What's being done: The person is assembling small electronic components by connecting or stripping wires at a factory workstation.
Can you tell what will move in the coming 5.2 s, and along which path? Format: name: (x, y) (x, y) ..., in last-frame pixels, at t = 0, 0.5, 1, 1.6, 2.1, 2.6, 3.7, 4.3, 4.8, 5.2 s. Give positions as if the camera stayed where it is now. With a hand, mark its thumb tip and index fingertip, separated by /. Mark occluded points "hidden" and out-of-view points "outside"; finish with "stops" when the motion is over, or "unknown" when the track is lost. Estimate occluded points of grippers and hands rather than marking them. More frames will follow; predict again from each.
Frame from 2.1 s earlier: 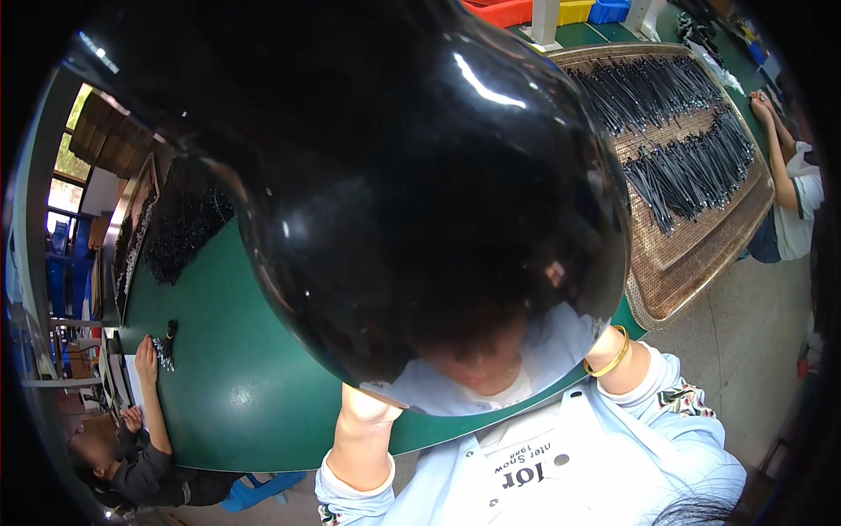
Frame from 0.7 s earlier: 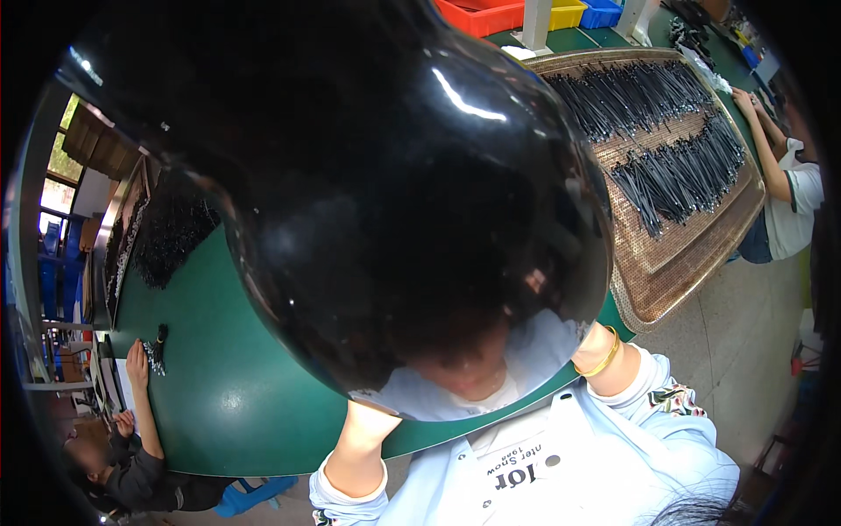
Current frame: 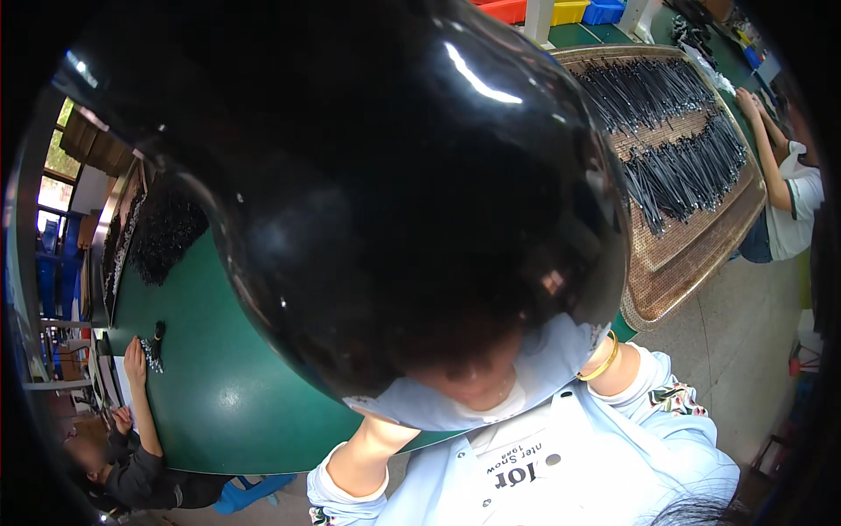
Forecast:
right hand: (485, 325)/(479, 305) (489, 323)/(481, 304) (486, 321)/(485, 305) (488, 321)/(483, 297) (492, 323)/(484, 299) (487, 324)/(481, 305) (483, 330)/(476, 316) stops

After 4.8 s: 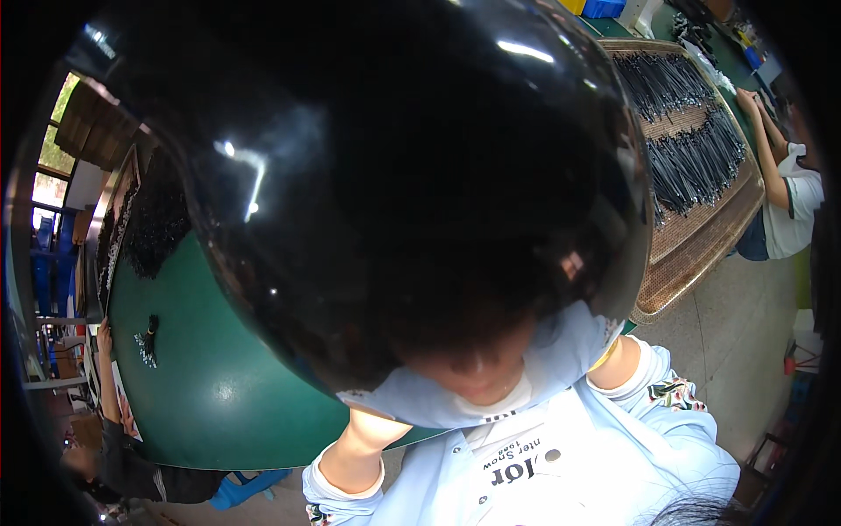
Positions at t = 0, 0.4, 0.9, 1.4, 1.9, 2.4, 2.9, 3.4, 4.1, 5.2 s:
left hand: (452, 348)/(446, 339) (451, 343)/(445, 339) (450, 344)/(447, 329) (451, 335)/(451, 324) (457, 340)/(468, 329) (458, 342)/(468, 325) (456, 344)/(455, 327) (456, 333)/(454, 321) (403, 309)/(397, 292) (440, 312)/(441, 288)
right hand: (475, 324)/(471, 310) (480, 323)/(472, 308) (480, 324)/(473, 302) (483, 325)/(474, 302) (488, 329)/(478, 314) (490, 331)/(479, 318) (486, 324)/(478, 312) (481, 310)/(477, 294) (491, 282)/(467, 270) (493, 295)/(469, 288)

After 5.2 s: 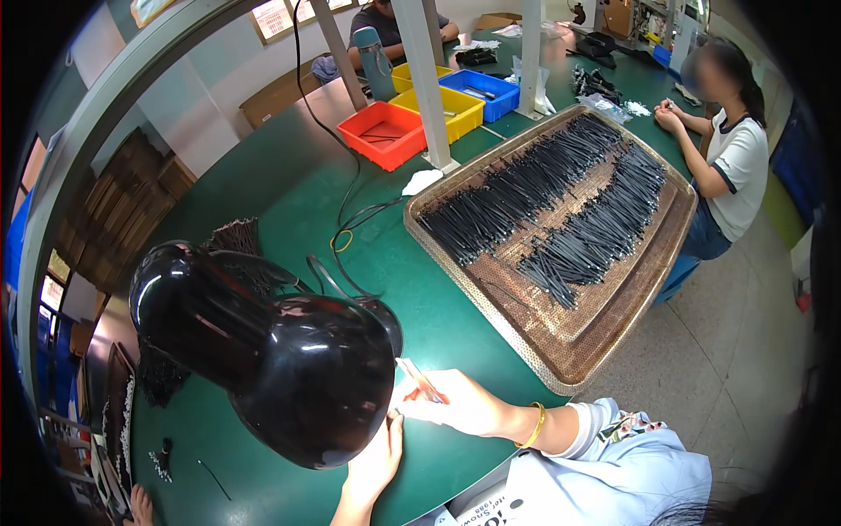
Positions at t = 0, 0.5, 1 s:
slim metal hand tool: (420, 380) (428, 383) (441, 378)
left hand: (398, 423)/(394, 406) (351, 409)/(358, 417) (343, 416)/(349, 412)
right hand: (409, 408)/(396, 405) (407, 404)/(397, 400) (411, 386)/(403, 381)

